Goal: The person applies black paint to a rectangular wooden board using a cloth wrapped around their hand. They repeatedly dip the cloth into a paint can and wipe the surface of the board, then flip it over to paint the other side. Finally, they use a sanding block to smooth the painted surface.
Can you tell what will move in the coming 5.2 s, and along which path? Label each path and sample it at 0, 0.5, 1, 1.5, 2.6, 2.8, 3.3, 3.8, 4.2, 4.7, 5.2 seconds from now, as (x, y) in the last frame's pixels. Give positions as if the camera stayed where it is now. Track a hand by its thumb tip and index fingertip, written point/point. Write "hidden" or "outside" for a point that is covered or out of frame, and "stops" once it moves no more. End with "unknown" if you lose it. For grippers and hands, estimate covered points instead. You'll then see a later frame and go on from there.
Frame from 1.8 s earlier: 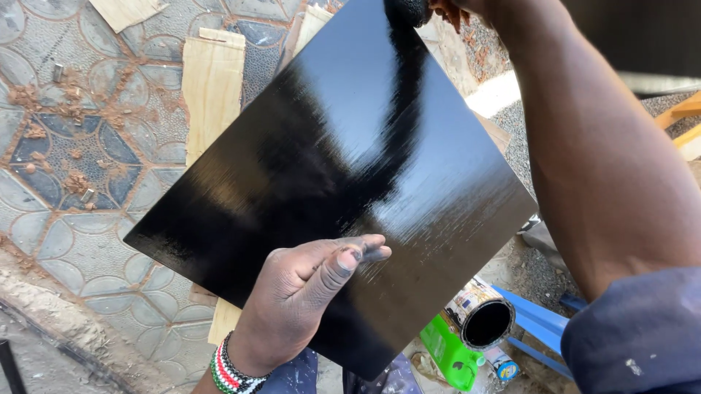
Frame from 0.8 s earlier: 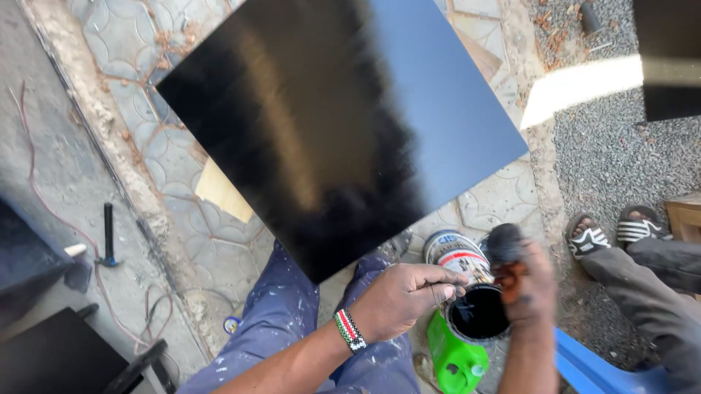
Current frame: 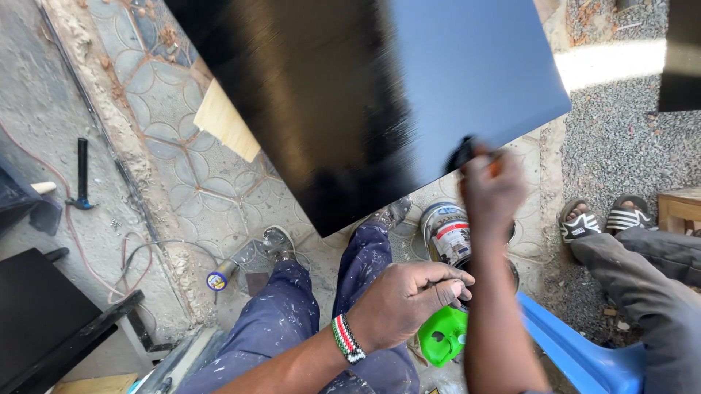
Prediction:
paint-soaked orange cloth pad: (471, 156) (286, 276) (436, 310) (465, 271) (462, 274) (461, 271) (471, 284) (479, 289) (436, 215) (360, 201) (552, 111)
left hand: (457, 287)/(472, 282) (291, 353)/(312, 340) (308, 339)/(314, 349) (431, 309)/(431, 295) (446, 280)/(445, 263) (445, 280)/(444, 263) (441, 280)/(442, 265) (438, 278)/(439, 265) (377, 268)/(386, 264) (296, 246)/(313, 235) (243, 216)/(254, 205)
right hand: (479, 163)/(477, 155) (292, 278)/(295, 266) (434, 312)/(445, 306) (465, 265)/(469, 263) (471, 268)/(470, 266) (469, 266)/(467, 269) (475, 280)/(482, 288) (476, 281)/(481, 286) (445, 210)/(447, 202) (368, 212)/(362, 201) (561, 109)/(559, 98)

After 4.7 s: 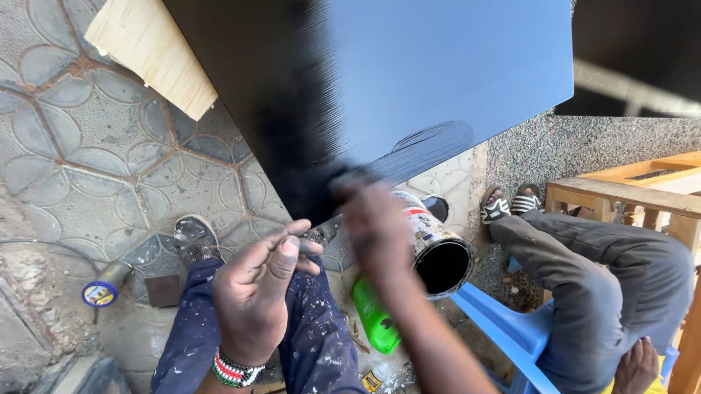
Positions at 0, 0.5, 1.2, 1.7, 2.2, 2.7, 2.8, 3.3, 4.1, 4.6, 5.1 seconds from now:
black painted wooden board: (372, 77) (372, 77) (372, 77) (372, 77) (372, 77) (372, 77) (372, 77) (372, 77) (372, 77) (372, 77) outside
paint-soaked orange cloth pad: (353, 184) (541, 95) (596, 65) (359, 169) (405, 126) (350, 247) (393, 236) (251, 317) (585, 94) outside outside
left hand: (289, 246)/(305, 230) (213, 204)/(223, 186) (219, 190)/(228, 175) (237, 163)/(253, 145) (142, 179)/(163, 155) (138, 219)/(160, 192) (174, 226)/(192, 201) (244, 232)/(243, 194) (122, 27)/(133, 22) outside/(133, 10) outside/(175, 30)
right hand: (362, 198)/(356, 183) (549, 94)/(550, 83) (599, 61)/(601, 49) (350, 188)/(343, 181) (412, 128)/(394, 115) (356, 249)/(358, 232) (398, 235)/(401, 226) (258, 313)/(264, 314) (548, 111)/(554, 93) outside outside

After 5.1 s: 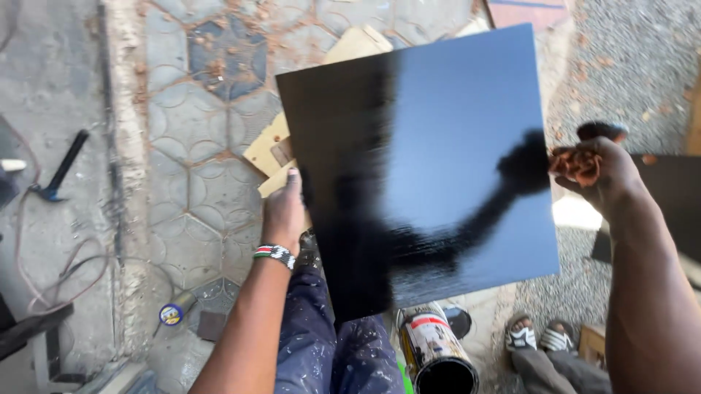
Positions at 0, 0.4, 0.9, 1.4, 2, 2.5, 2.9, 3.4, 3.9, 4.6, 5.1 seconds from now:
black painted wooden board: (422, 175) (422, 176) (251, 150) outside outside outside outside outside outside outside outside
paint-soaked orange cloth pad: (586, 153) (579, 162) (483, 150) (107, 48) (247, 6) outside outside outside (697, 16) outside outside
left hand: (293, 167)/(310, 194) (282, 174)/(290, 207) (25, 85)/(77, 137) outside outside outside outside outside outside outside outside
right hand: (583, 149)/(575, 139) (568, 167)/(562, 156) (457, 143)/(453, 141) (97, 39)/(89, 52) outside outside outside outside outside/(699, 20) outside outside

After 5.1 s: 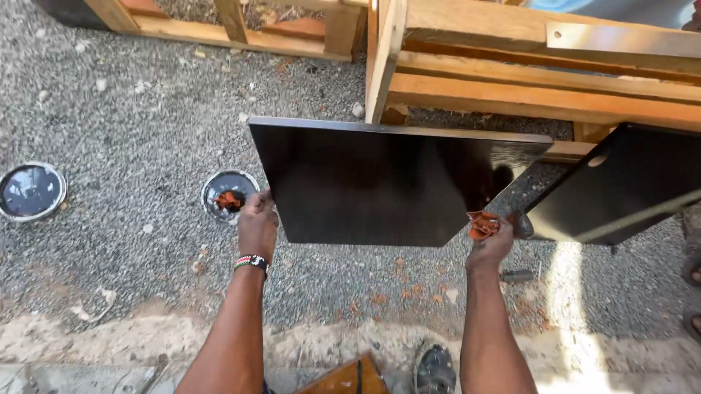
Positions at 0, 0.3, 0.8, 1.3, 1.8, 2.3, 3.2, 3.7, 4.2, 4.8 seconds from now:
black painted wooden board: (383, 181) (387, 159) (392, 159) (385, 156) stops
black painted wooden board: (619, 186) (619, 186) (619, 186) (619, 186) (619, 186) (619, 186) (633, 191) (669, 227) outside outside
paint-soaked orange cloth pad: (495, 225) (487, 202) (481, 196) (474, 199) (524, 370) outside outside outside outside hidden
left hand: (273, 219)/(277, 195) (290, 181)/(294, 168) (293, 162)/(299, 158) (291, 174)/(290, 160) (372, 372)/(375, 364) (619, 384)/(609, 377) (656, 133)/(606, 138) outside/(682, 221) outside unknown
right hand: (502, 223)/(499, 227) (496, 197)/(493, 200) (491, 191)/(488, 195) (482, 191)/(480, 195) (508, 352)/(502, 352) outside outside outside outside outside

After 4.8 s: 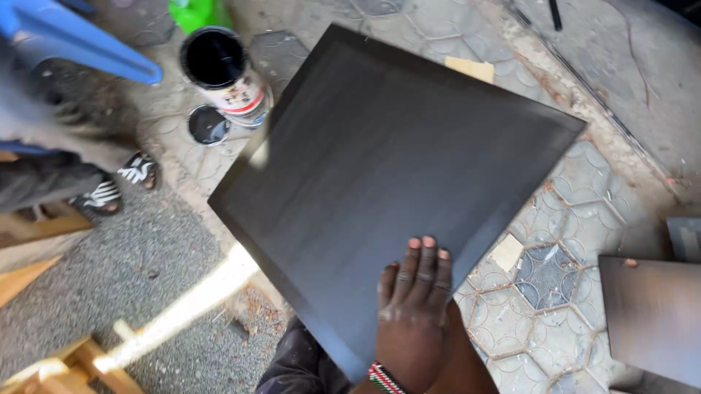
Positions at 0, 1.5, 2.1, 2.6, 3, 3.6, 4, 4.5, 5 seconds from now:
black painted wooden board: (378, 186) (462, 126) (446, 124) (439, 101) (464, 109) stops
paint-soaked orange cloth pad: hidden (600, 209) (607, 124) (533, 38) outside outside outside outside outside
left hand: (440, 304)/(445, 254) (546, 157)/(503, 139) (470, 64)/(437, 59) (451, 58)/(438, 51) outside outside outside outside outside
right hand: (446, 218)/(406, 223) (598, 194)/(572, 183) (599, 109)/(563, 118) (525, 34)/(504, 53) (492, 6)/outside outside outside outside outside

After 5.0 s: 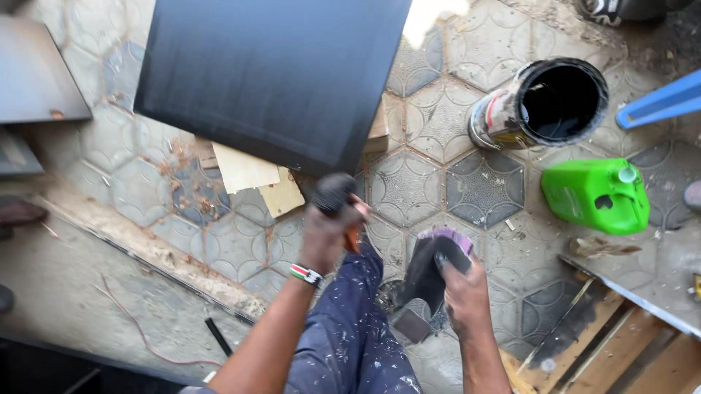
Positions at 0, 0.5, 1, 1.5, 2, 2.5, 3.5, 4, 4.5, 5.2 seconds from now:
paint-soaked orange cloth pad: (337, 204) (305, 80) (296, 78) (203, 107) (203, 101) (207, 99) (123, 164) (110, 131) (100, 98) (46, 108)
black and purple sandpaper: (436, 265) (371, 157) (348, 168) (319, 161) (313, 161) (305, 154) (265, 114) (237, 105) (217, 50) (221, 42)
left hand: (366, 210)/(361, 203) (313, 85)/(309, 94) (304, 81)/(303, 94) (210, 95)/(224, 108) (206, 95)/(226, 112) (211, 91)/(226, 111) (118, 143)/(122, 142) (113, 108)/(125, 112) (109, 88)/(123, 80) (57, 87)/(83, 81)
right hand: (437, 255)/(448, 248) (353, 141)/(375, 148) (331, 164)/(344, 166) (302, 166)/(322, 161) (290, 165)/(314, 163) (289, 162)/(309, 154) (261, 84)/(244, 68) (233, 126)/(199, 105) (215, 51)/(190, 41) (203, 61)/(201, 45)

